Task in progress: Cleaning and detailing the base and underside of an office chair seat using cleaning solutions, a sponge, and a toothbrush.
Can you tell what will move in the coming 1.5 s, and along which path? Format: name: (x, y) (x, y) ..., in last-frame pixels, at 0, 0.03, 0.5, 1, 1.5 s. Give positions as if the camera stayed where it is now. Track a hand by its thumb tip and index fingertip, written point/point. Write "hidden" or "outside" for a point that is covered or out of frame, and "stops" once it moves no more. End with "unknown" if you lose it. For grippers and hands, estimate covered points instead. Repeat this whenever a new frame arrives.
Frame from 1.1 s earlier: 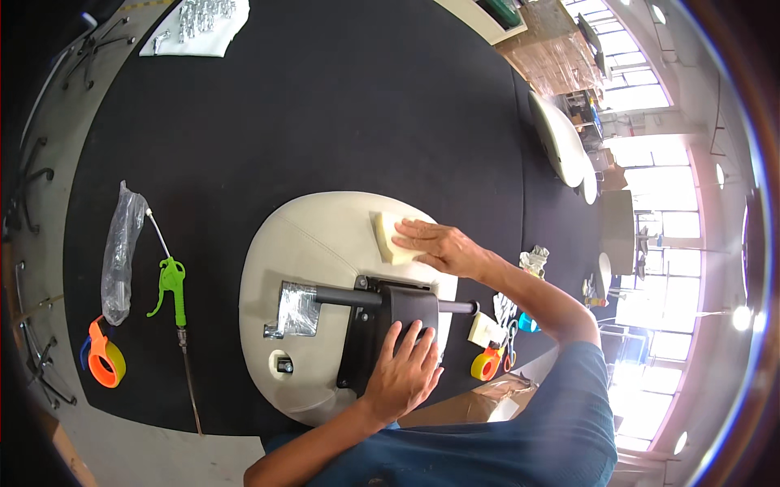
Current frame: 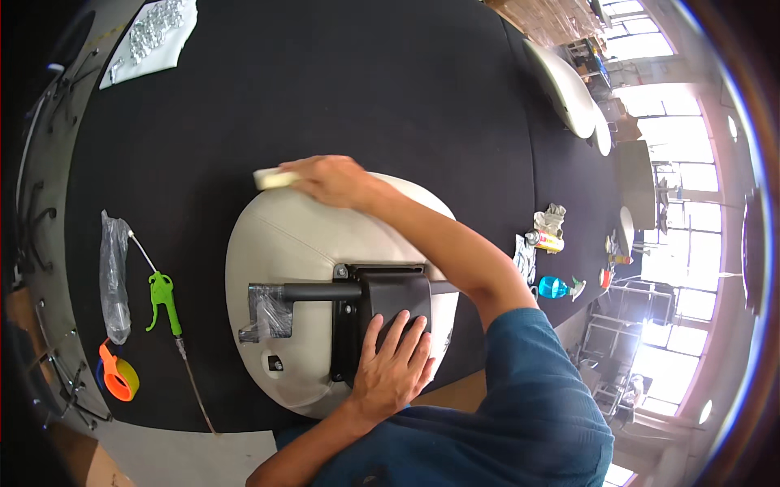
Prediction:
pale yellow sponge: (277, 178) (287, 174) (437, 201) (237, 226) (221, 308)
left hand: (430, 361)/(424, 338) (430, 361)/(424, 338) (432, 359)/(423, 337) (436, 347)/(427, 324) (442, 335)/(437, 306)
right hand: (298, 193)/(284, 175) (307, 183)/(295, 165) (441, 228)/(436, 204) (250, 244)/(231, 232) (243, 314)/(243, 305)

